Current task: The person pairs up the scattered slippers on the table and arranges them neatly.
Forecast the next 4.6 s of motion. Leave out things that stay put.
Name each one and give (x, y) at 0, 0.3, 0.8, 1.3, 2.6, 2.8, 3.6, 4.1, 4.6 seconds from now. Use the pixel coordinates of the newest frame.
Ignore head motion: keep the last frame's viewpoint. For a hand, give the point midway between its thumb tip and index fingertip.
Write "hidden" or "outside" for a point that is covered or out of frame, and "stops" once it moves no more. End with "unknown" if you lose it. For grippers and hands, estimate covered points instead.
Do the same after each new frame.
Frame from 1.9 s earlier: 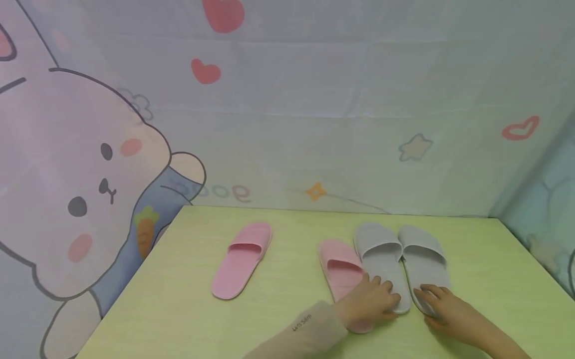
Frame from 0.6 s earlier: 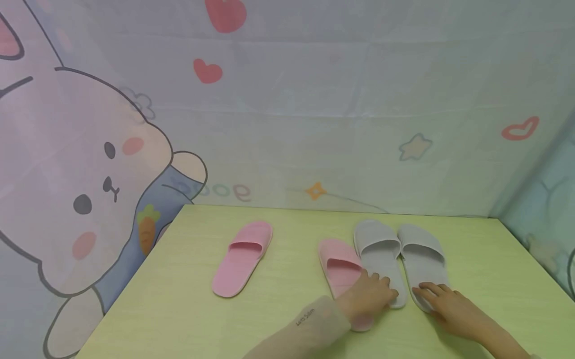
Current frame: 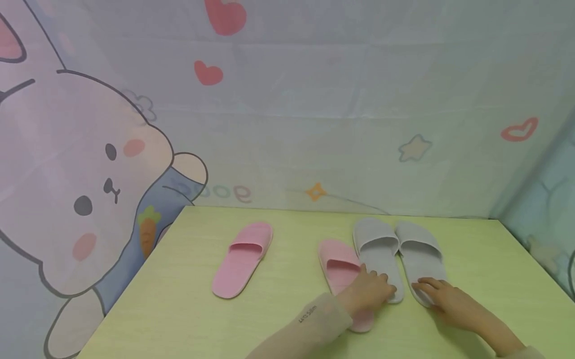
gray slipper: (422, 262) (421, 260) (418, 256) stops
left hand: (381, 289) (381, 286) (379, 283) stops
right hand: (412, 288) (410, 285) (409, 279) (408, 276) (407, 274) (407, 273) (408, 273) (403, 275) (400, 273)

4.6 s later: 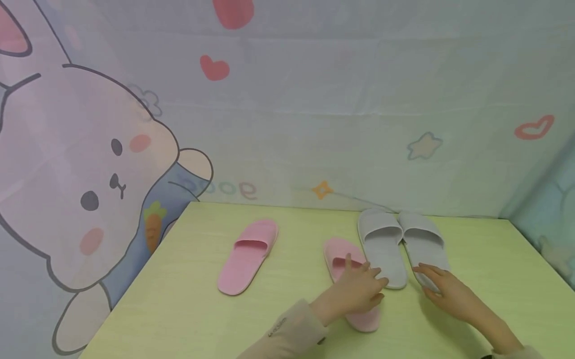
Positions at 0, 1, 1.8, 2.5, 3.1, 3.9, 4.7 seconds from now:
left hand: (377, 283) (357, 272) (333, 278) (312, 291) (291, 295) (263, 289) (246, 282)
right hand: (408, 273) (388, 280) (376, 289) (366, 300) (360, 306) stops

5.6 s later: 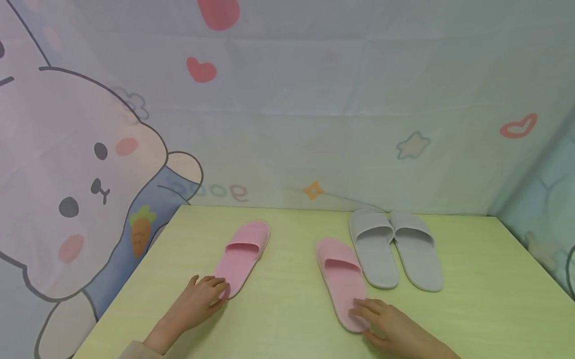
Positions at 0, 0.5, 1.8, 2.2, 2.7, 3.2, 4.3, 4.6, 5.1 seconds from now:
pink slipper: (240, 259) (240, 260) (240, 259) (240, 259) (241, 260) (243, 259) (253, 257) (255, 257) (259, 256)
pink slipper: (344, 284) (343, 285) (343, 283) (343, 282) (343, 282) (342, 282) (342, 277) stops
left hand: (229, 287) (232, 290) (230, 289) (230, 288) (230, 288) (232, 287) (243, 285) (245, 284) (250, 282)
right hand: (351, 312) (350, 312) (348, 311) (347, 312) (347, 312) (347, 311) (345, 305) (344, 304) (343, 301)

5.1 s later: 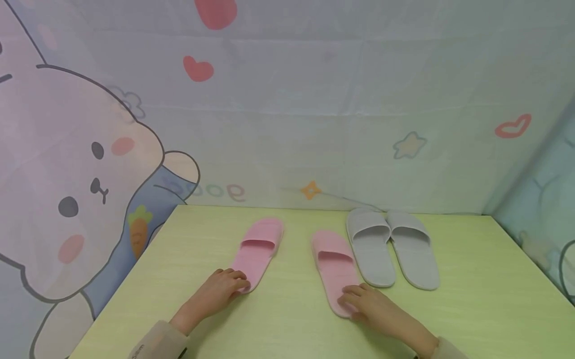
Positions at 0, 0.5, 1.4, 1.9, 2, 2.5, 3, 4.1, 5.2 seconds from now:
pink slipper: (256, 255) (261, 254) (272, 252) (277, 251) (278, 250) (281, 250) (284, 248) (291, 247) (294, 245)
pink slipper: (337, 272) (336, 270) (335, 266) (336, 263) (335, 264) (335, 261) (335, 259) (335, 257) (333, 251)
left hand: (247, 282) (252, 281) (262, 280) (267, 278) (268, 278) (273, 277) (275, 276) (283, 274) (292, 272)
right hand: (340, 300) (339, 298) (337, 293) (336, 291) (335, 290) (335, 288) (334, 285) (333, 281) (330, 274)

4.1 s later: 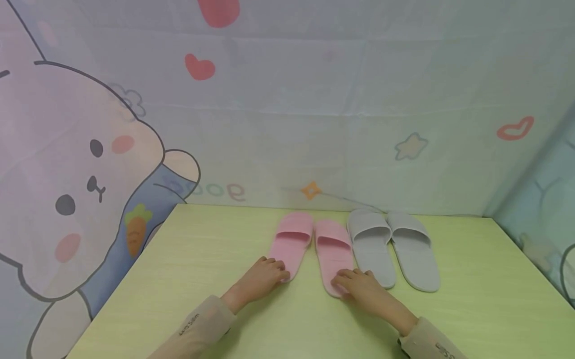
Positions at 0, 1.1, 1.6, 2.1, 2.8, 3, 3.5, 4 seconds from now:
pink slipper: (335, 257) (333, 252) (334, 250) (333, 247) stops
left hand: (283, 275) (292, 273) stops
right hand: (333, 282) (330, 275) (330, 273) (328, 271) (329, 268) stops

